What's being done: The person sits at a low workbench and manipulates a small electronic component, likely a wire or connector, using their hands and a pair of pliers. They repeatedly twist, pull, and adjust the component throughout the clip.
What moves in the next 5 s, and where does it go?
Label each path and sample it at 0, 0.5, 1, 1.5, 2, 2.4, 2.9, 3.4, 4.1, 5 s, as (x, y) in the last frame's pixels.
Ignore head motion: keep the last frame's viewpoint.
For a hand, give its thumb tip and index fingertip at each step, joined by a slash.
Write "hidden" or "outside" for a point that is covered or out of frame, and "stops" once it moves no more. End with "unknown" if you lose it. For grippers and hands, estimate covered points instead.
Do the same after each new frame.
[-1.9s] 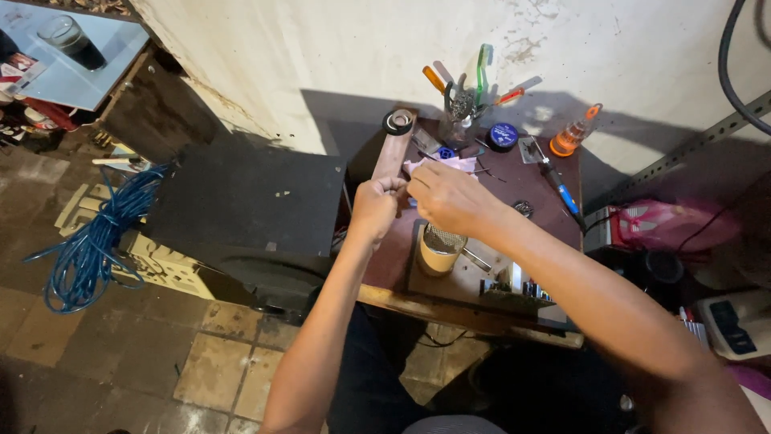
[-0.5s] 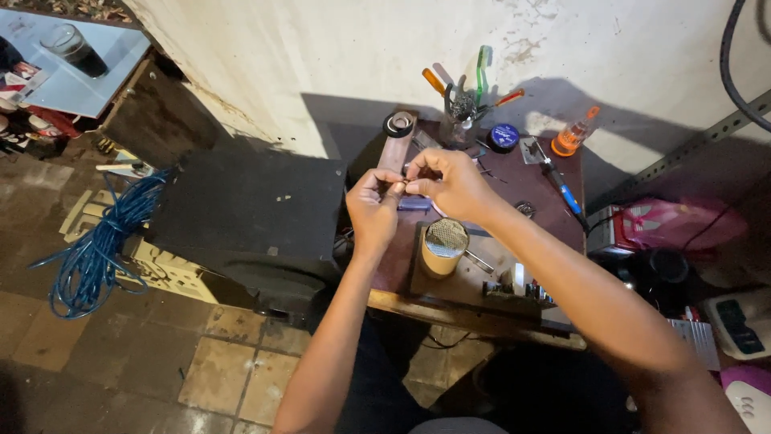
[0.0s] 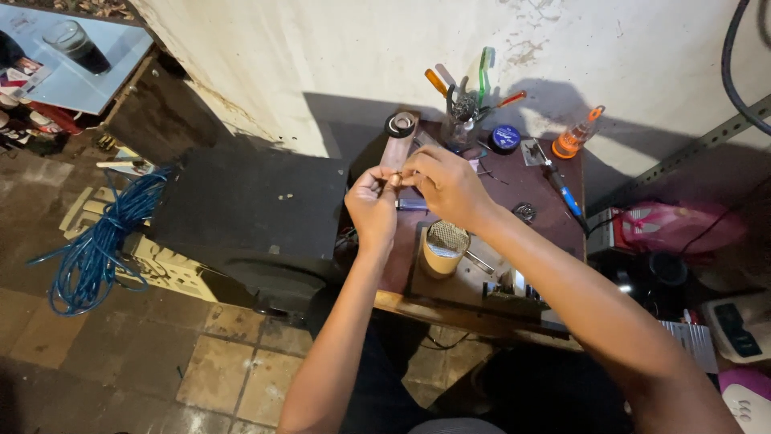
small wire-wound ring coil: (396, 177) (407, 177) (404, 173) (404, 172) (407, 182) (406, 179) (421, 176) (418, 176) (417, 166) (406, 173)
left hand: (395, 178)/(396, 174) (406, 175)/(405, 174) (397, 172)/(398, 167) (396, 173)/(397, 170) (410, 182)/(407, 177) (403, 176)/(402, 172) (422, 186)/(425, 171) (408, 175)/(423, 180) (408, 167)/(414, 162) (406, 169)/(410, 169)
right hand: (405, 175)/(403, 175) (413, 176)/(405, 170) (416, 171)/(409, 162) (410, 176)/(408, 162) (419, 177)/(413, 177) (414, 182)/(412, 172) (424, 182)/(427, 174) (431, 176)/(428, 177) (426, 167)/(427, 171) (410, 169)/(409, 166)

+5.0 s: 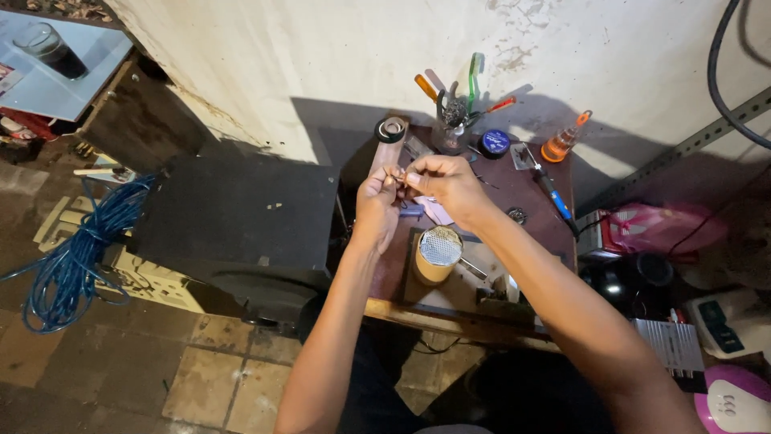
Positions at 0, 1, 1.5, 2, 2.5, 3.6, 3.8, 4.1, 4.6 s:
left hand: (398, 176)/(402, 176) (404, 176)/(404, 161) (399, 181)/(402, 170) (407, 182)/(407, 174) (400, 176)/(403, 177) (398, 176)/(394, 173) (401, 178)/(399, 177) (396, 173)/(398, 180) (383, 170)/(388, 177)

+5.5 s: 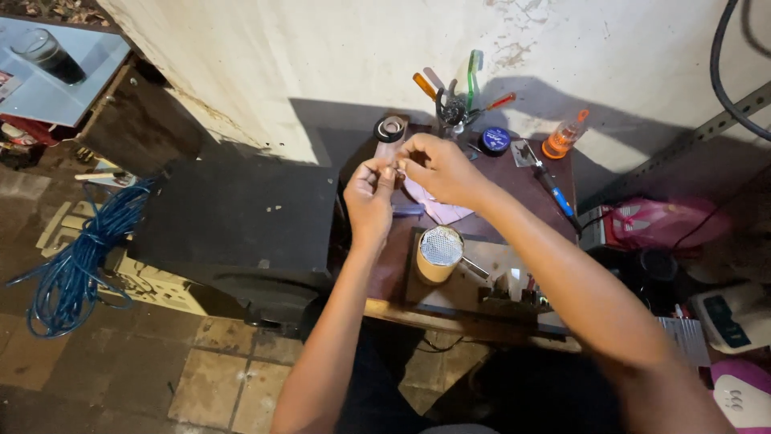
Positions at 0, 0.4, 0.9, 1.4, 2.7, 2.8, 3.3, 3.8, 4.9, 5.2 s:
small wire-wound ring coil: (395, 170) (403, 186) (401, 226) (391, 223) (394, 205) (392, 206) (382, 204) (385, 206) (401, 203) (397, 201)
left hand: (388, 165)/(391, 166) (405, 190)/(398, 177) (393, 229)/(401, 209) (393, 232)/(383, 197) (394, 210)/(383, 195) (392, 211)/(381, 197) (381, 212)/(376, 195) (386, 211)/(384, 195) (400, 210)/(403, 199) (396, 209)/(397, 197)
right hand: (403, 166)/(401, 163) (445, 152)/(437, 142) (493, 313)/(483, 313) (444, 249)/(441, 239) (402, 205)/(397, 181) (402, 204)/(395, 183) (420, 194)/(412, 172) (446, 188)/(442, 182) (410, 201)/(409, 200) (407, 201)/(406, 200)

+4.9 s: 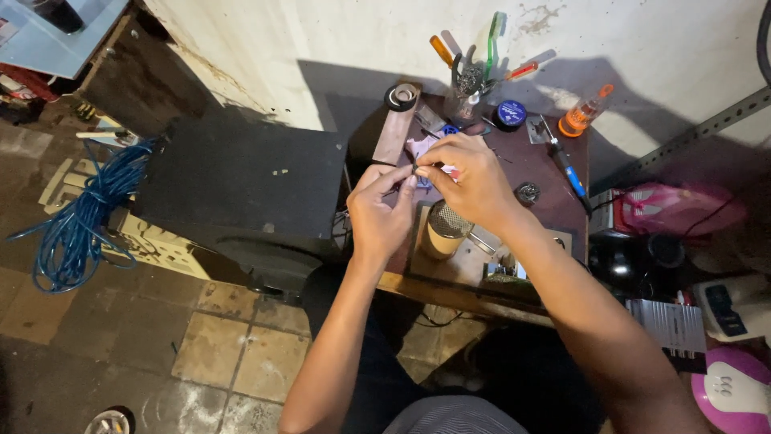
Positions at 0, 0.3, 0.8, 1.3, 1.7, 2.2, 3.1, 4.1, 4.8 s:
small wire-wound ring coil: (413, 170) (409, 168) (408, 168) hidden hidden hidden hidden (386, 304) (367, 314)
left hand: (412, 177)/(415, 166) (407, 176)/(410, 163) (406, 165)/(406, 161) (413, 172)/(408, 172) (416, 182)/(412, 179) (423, 189)/(415, 189) (418, 196)/(417, 186) (384, 293)/(392, 287) (367, 317)/(370, 304)
right hand: (422, 168)/(421, 167) (419, 168)/(418, 167) (417, 161)/(417, 164) (416, 172)/(425, 171) (424, 179)/(435, 179) (433, 184)/(438, 183) (458, 171)/(467, 170) (589, 284)/(588, 275) (588, 289)/(584, 281)

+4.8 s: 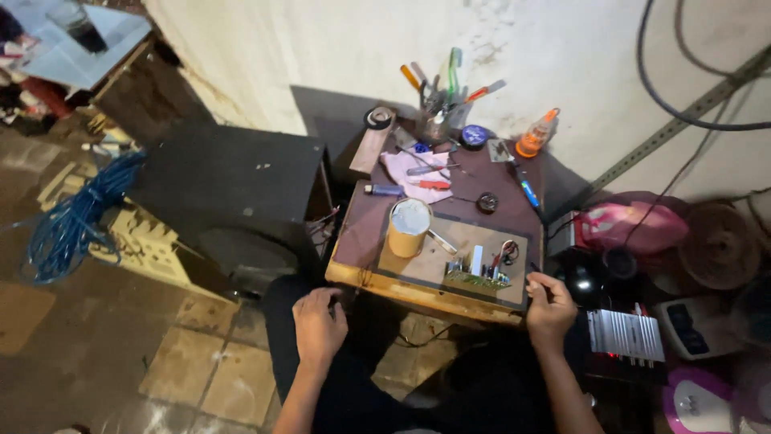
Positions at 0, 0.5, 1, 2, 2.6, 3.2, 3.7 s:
metal tweezers: (442, 241) (442, 241) (438, 244) (490, 136) (462, 92) hidden hidden
right hand: (537, 282)/(534, 275) (536, 273)/(537, 266) (449, 232)/(457, 237) (485, 142)/(483, 129) (478, 98)/(482, 109) (465, 83)/(455, 83) (484, 216)/(484, 190)

